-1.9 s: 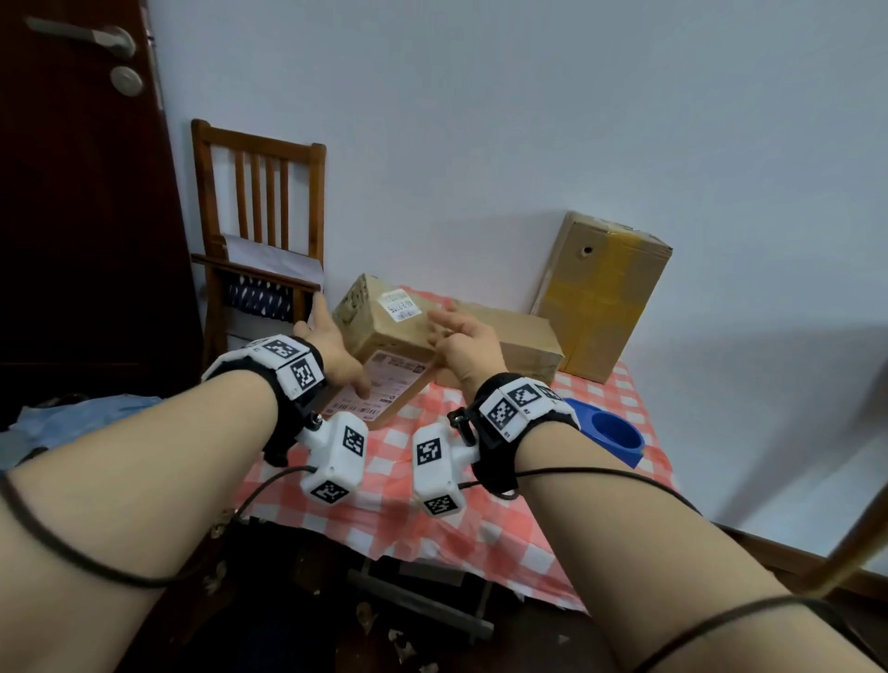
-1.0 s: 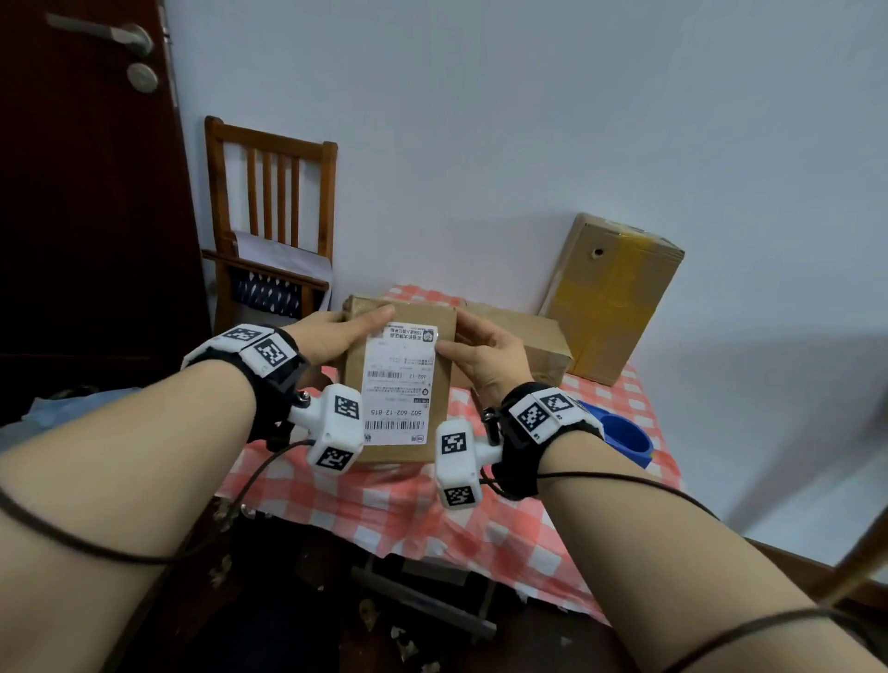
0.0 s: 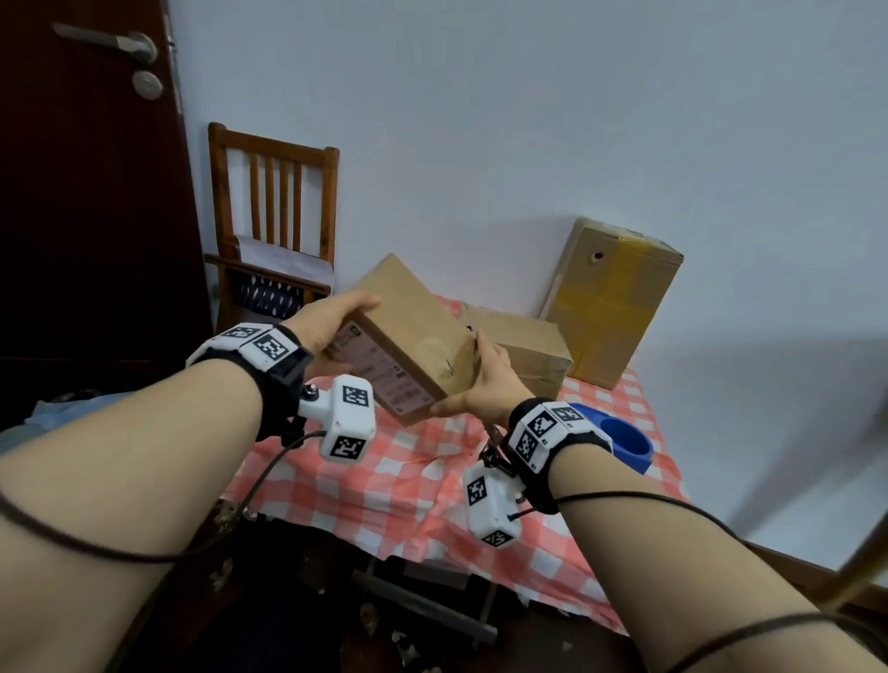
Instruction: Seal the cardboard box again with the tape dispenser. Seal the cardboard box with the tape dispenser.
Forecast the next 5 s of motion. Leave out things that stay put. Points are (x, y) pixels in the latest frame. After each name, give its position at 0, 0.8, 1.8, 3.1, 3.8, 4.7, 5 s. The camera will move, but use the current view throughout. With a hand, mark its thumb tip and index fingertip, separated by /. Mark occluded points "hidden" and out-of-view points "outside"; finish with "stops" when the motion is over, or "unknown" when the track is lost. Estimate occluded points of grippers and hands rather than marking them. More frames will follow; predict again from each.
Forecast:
small cardboard box with shipping label: (405, 340) (398, 352) (416, 354) (389, 359) (451, 403) (411, 429) (411, 429)
blue tape dispenser: (615, 437) (615, 437) (615, 437) (615, 437) (576, 429) (596, 399) (566, 387)
left hand: (385, 301)/(375, 319) (431, 385)/(397, 289) (433, 387)/(398, 324) (344, 309)/(330, 319) (430, 359)/(426, 368) (517, 320)/(512, 397) (507, 350)/(508, 378)
right hand: (427, 409)/(480, 331) (419, 413)/(453, 319) (419, 398)/(475, 329) (442, 434)/(472, 327) (585, 416)/(586, 419) (616, 371)/(614, 394) (588, 361)/(572, 380)

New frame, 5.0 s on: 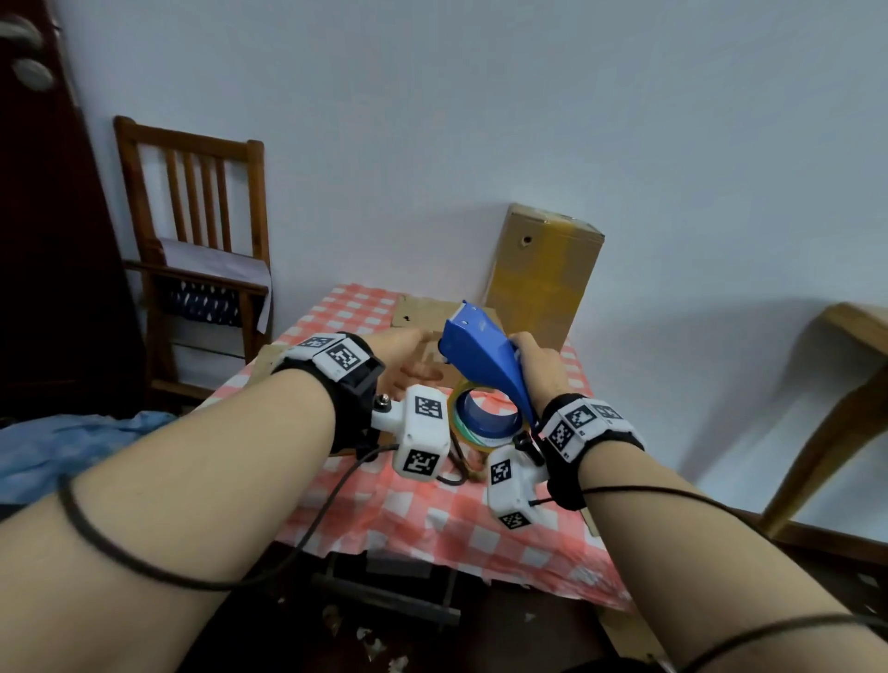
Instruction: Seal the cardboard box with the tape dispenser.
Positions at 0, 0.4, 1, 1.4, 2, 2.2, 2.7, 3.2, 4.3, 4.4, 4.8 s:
blue tape dispenser: (487, 366) (466, 377) (494, 393) (521, 391) (515, 419) stops
strip of clear tape: hidden hidden (429, 337) (485, 321) (450, 333) (420, 327) (353, 341) (293, 353) (285, 354) stops
left hand: (435, 337)/(438, 363) (405, 344)/(404, 355) (417, 310)/(408, 322) (480, 280)/(469, 286) (438, 313)/(446, 326) (413, 311)/(422, 328) (255, 310)/(256, 284) (263, 335)/(264, 346) (266, 371)/(256, 368) (269, 371)/(256, 368) (281, 369)/(262, 370)
right hand: (512, 341)/(501, 360) (478, 322)/(489, 377) (496, 345)/(525, 389) (528, 358)/(544, 377) (478, 309)/(459, 317) (415, 309)/(425, 316) (344, 278)/(347, 287) (291, 298)/(300, 307) (301, 340)/(291, 335) (301, 336)/(290, 334) (305, 341)/(301, 341)

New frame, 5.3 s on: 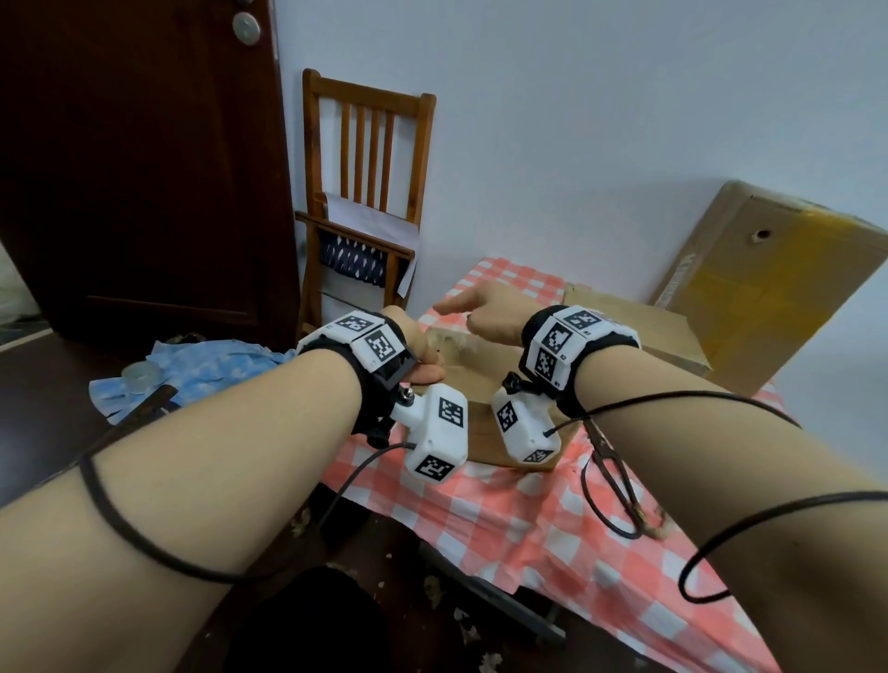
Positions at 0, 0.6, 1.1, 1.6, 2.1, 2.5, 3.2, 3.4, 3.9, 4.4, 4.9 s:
small cardboard box with shipping label: (479, 400) (466, 401) (468, 406) (462, 405) (464, 405) (459, 395) (468, 398) (465, 396) (467, 400) (466, 399) (461, 396)
left hand: (437, 359)/(431, 359) (455, 348)/(460, 338) (481, 360)/(464, 327) (466, 359)/(457, 346) (466, 364)/(451, 363) (456, 348)/(441, 339) (467, 415)/(470, 329) (455, 426)/(466, 350) (467, 397)/(469, 350) (462, 418)/(459, 366) (445, 432)/(449, 350)
right hand: (477, 324)/(439, 305) (457, 421)/(482, 335) (475, 437)/(478, 332) (474, 428)/(477, 339) (475, 425)/(477, 334) (471, 427)/(475, 343) (466, 413)/(475, 342) (470, 410)/(472, 343) (468, 403)/(474, 338) (472, 414)/(474, 340) (475, 413)/(474, 338)

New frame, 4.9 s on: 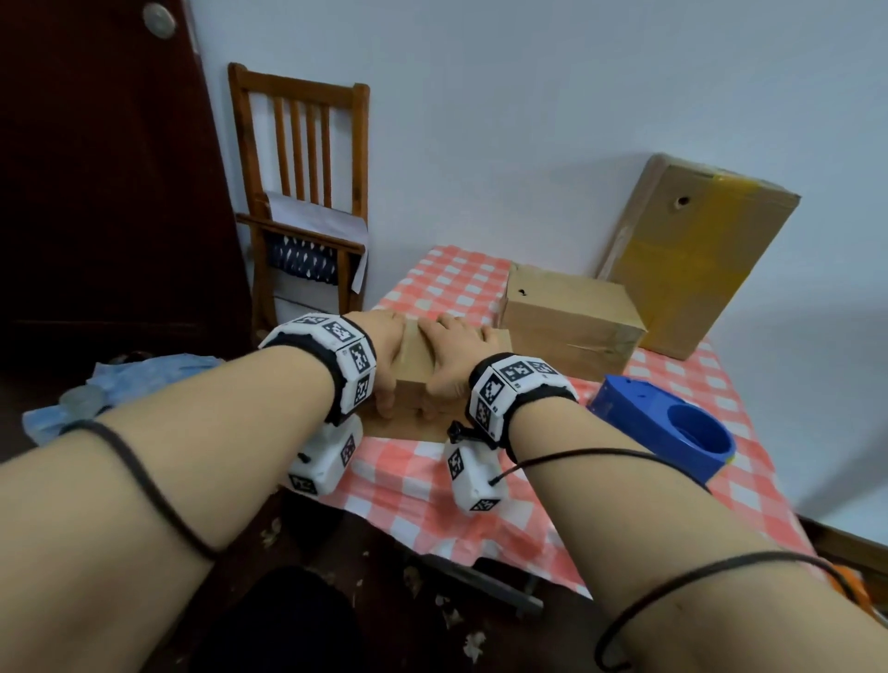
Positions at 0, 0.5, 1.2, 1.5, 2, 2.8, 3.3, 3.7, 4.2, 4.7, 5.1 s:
small cardboard box with shipping label: (412, 380) (415, 380) (406, 377) (410, 380) (412, 381) (420, 380) (436, 345) (424, 374) (432, 358) (434, 312) (427, 305)
left hand: (394, 416)/(395, 336) (382, 398)/(410, 352) (388, 412)/(387, 326) (386, 407)/(385, 362) (399, 414)/(412, 319) (380, 357)/(367, 378) (390, 350)/(366, 291) (395, 349)/(363, 356) (366, 305)/(368, 337) (371, 299)/(371, 313) (393, 297)/(366, 302)
right hand: (425, 395)/(420, 322) (423, 409)/(422, 326) (423, 403)/(419, 333) (423, 399)/(419, 328) (424, 402)/(416, 323) (447, 415)/(467, 359) (478, 322)/(497, 303) (475, 368)/(482, 366) (468, 349)/(487, 353) (509, 327)/(516, 309) (514, 329)/(504, 295)

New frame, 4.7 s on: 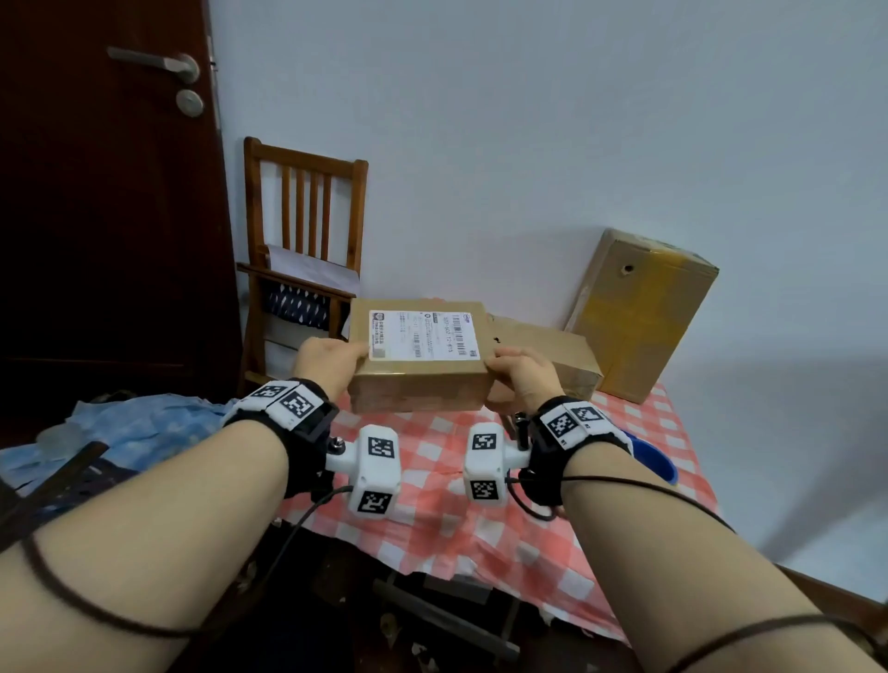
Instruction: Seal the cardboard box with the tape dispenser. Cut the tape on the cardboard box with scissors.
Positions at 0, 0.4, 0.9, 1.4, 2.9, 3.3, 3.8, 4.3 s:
small cardboard box with shipping label: (420, 355) (414, 349) (407, 309) (460, 316) stops
plain cardboard box with a small hole: (547, 358) (547, 358) (547, 358) (540, 357) (427, 393) (430, 390) (431, 385) (419, 383)
left hand: (369, 342)/(368, 354) (387, 341)/(362, 345) (415, 291)/(402, 316) (481, 337)/(480, 359) (403, 377)/(372, 369) (457, 409)/(454, 375) (440, 432)/(432, 359) (431, 439)/(434, 358)
right hand: (484, 368)/(489, 353) (489, 370)/(480, 341) (561, 345)/(545, 332) (575, 358)/(591, 370) (481, 395)/(484, 373) (542, 451)/(545, 457) (485, 385)/(471, 378) (464, 381)/(450, 387)

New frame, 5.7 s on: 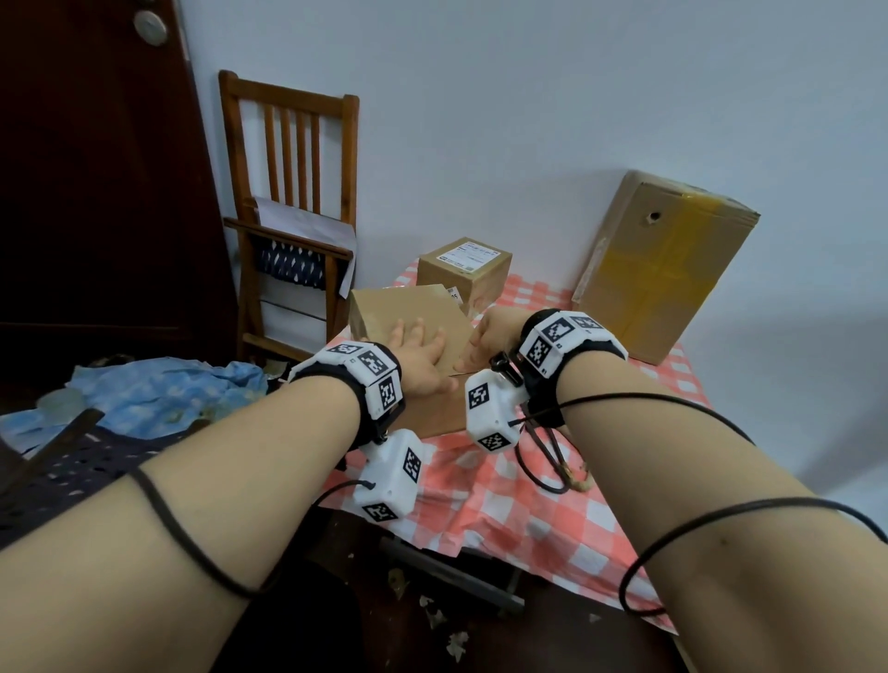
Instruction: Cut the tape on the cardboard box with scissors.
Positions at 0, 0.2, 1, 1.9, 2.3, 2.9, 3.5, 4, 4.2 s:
plain cardboard box with a small hole: (413, 354) (414, 355) (419, 354) (425, 357) (428, 356) (466, 320) (502, 317) (522, 332) (518, 322)
large metal scissors: (549, 452) (549, 452) (549, 452) (557, 425) (546, 347) (531, 362) (631, 404) (614, 370) (616, 379)
left hand: (455, 383)/(440, 327) (456, 382)/(440, 327) (456, 384)/(440, 328) (452, 392)/(437, 322) (435, 361)/(403, 313) (463, 357)/(400, 311) (482, 346)/(461, 321) (512, 387)/(490, 326) (505, 375)/(479, 330)
right hand: (469, 345)/(473, 349) (476, 352)/(471, 331) (456, 355)/(472, 349) (532, 424)/(560, 438) (508, 379)/(532, 380) (515, 414)/(525, 400) (631, 392)/(613, 377) (570, 313)/(575, 311) (607, 356)/(596, 346)

